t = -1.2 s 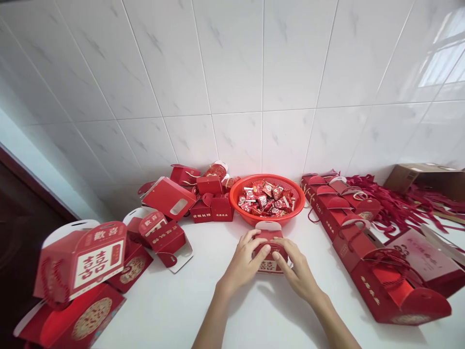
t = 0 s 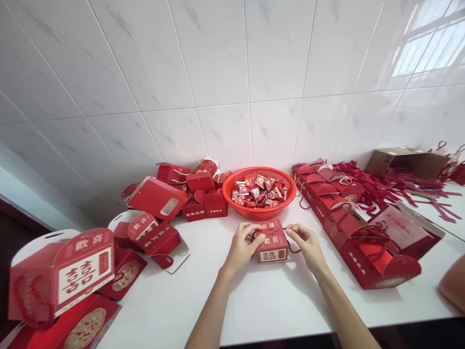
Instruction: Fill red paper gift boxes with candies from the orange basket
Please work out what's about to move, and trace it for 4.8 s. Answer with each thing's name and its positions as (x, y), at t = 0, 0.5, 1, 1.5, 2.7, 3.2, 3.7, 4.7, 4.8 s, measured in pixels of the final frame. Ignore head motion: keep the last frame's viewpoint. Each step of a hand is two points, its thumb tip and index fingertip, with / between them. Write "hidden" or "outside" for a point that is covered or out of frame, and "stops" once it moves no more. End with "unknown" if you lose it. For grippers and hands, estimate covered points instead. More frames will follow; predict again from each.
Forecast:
red double-happiness gift box with cord handles: (271, 242) (271, 246) (271, 253) (280, 261) (378, 189) (375, 199) (371, 209) (373, 212) (373, 212)
small red gift box with gold emblem: (166, 245) (166, 245) (166, 245) (166, 245) (166, 245) (166, 245) (166, 245) (224, 237) (228, 238)
left hand: (263, 235)/(262, 230) (258, 229)/(257, 227) (263, 222)/(273, 214) (289, 238)/(290, 213) (264, 237)/(264, 237) (267, 239)/(266, 240) (238, 230)/(240, 230) (226, 245)/(225, 229) (235, 246)/(230, 229)
right hand: (287, 227)/(288, 236) (278, 235)/(272, 235) (281, 221)/(278, 224) (277, 227)/(275, 230) (379, 160)/(376, 166) unknown

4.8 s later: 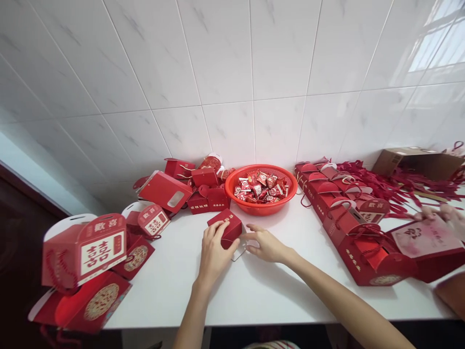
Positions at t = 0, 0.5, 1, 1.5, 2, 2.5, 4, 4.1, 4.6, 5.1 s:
small red gift box with gold emblem: (227, 230) (241, 232) (254, 244) (252, 247) (258, 237) (260, 232) (256, 234) stops
left hand: (234, 238)/(230, 222) (222, 238)/(232, 215) (238, 222)/(239, 217) (235, 229)/(237, 225) (246, 230)/(241, 219) (240, 214)/(243, 213) (237, 217)/(240, 225) stops
right hand: (248, 249)/(237, 240) (257, 221)/(253, 220) (260, 225)/(257, 220) (268, 262)/(253, 218) (270, 239)/(265, 212) (287, 211)/(282, 208) (254, 194)/(253, 190) (253, 191)/(254, 186) (253, 183)/(256, 180) (253, 188)/(253, 186)

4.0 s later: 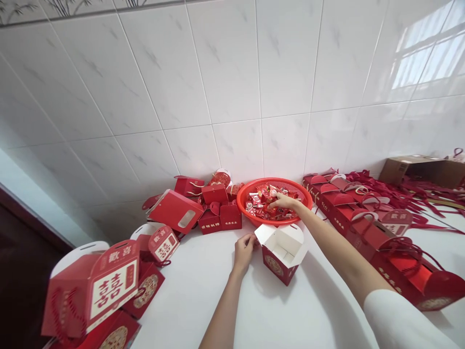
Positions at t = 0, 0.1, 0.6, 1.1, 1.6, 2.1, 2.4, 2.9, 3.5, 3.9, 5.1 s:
red candy packet with black lettering: hidden hidden hidden hidden hidden hidden hidden hidden (284, 196) (250, 215) (251, 227)
left hand: (255, 235)/(258, 244) (255, 235)/(258, 243) (255, 235)/(257, 243) (253, 234)/(256, 242) (254, 234)/(256, 243) (256, 234)/(259, 244) (256, 235)/(259, 243) (258, 235)/(261, 244) (252, 229)/(255, 233) (254, 215)/(254, 220) (252, 222)/(252, 223)
right hand: (268, 209)/(267, 205) (267, 206)/(267, 200) (267, 198)/(269, 194) (267, 203)/(267, 201) (276, 202)/(270, 198) (280, 200)/(272, 197) (277, 200)/(272, 199) (285, 219)/(274, 213) (277, 193)/(278, 201) (256, 231)/(254, 229) (272, 204)/(268, 192)

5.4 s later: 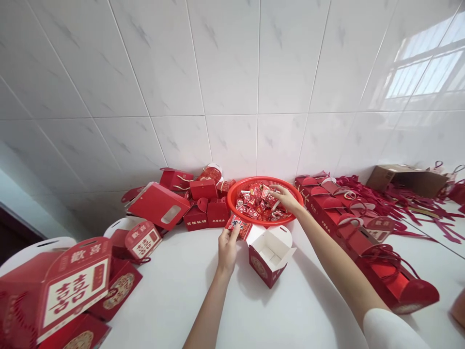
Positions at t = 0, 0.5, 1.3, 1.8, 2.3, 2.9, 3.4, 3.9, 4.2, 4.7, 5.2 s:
red candy packet with black lettering: (238, 228) (238, 228) (237, 227) (238, 227) (239, 228) (241, 229) (248, 229) (272, 226) (268, 252) stops
red and gold candy packet: hidden hidden (268, 201) (271, 199) (267, 198) (275, 232) (275, 260) stops
left hand: (240, 223)/(241, 224) (239, 223)/(241, 225) (240, 223)/(241, 223) (241, 223)/(242, 223) (241, 224)/(242, 225) (242, 226)/(243, 226) (249, 228)/(243, 218) (258, 252)/(258, 222) (256, 254)/(259, 224) (253, 243)/(254, 224) (250, 246)/(250, 226)
right hand: (267, 191)/(265, 187) (270, 211)/(265, 206) (265, 204)/(270, 201) (269, 202)/(271, 197) (267, 200)/(266, 196) (269, 226)/(270, 227) (265, 238)/(260, 228) (281, 228)/(272, 222) (278, 238)/(269, 234) (288, 234)/(287, 229) (295, 260)/(280, 231)

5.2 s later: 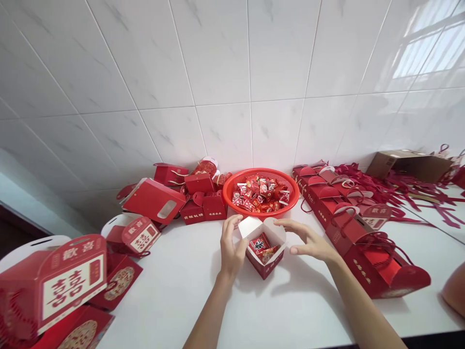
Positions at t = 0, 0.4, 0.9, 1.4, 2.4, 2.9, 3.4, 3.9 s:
small red gift box with gold emblem: (264, 249) (268, 250) (270, 252) (267, 258) (267, 244) (392, 197) (397, 230) (420, 245)
left hand: (243, 239)/(242, 219) (250, 252)/(254, 226) (271, 263)/(275, 238) (267, 241)/(264, 225) (265, 235)/(261, 231) (258, 233)/(262, 227) (266, 236)/(268, 235) (252, 232)/(255, 230)
right hand: (286, 251)/(273, 223) (273, 239)/(273, 218) (278, 226)/(270, 221) (273, 237)/(261, 237) (263, 259)/(264, 232) (390, 208)/(405, 177) (385, 233)/(378, 214) (391, 219)/(392, 194)

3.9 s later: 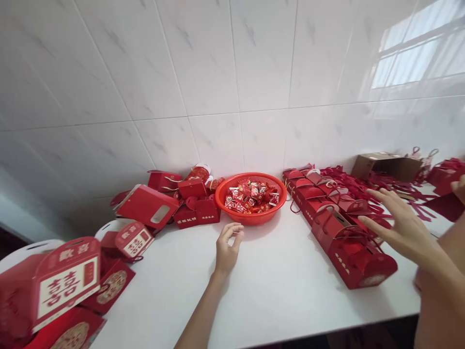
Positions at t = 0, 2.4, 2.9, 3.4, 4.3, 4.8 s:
red gift box with window: (147, 207) hidden hidden hidden (244, 245) (245, 247)
right hand: (359, 211)/(361, 190) (267, 260)/(258, 261) (267, 260)/(258, 261) (267, 260)/(258, 261) (267, 195)/(263, 193) (246, 202)/(252, 198)

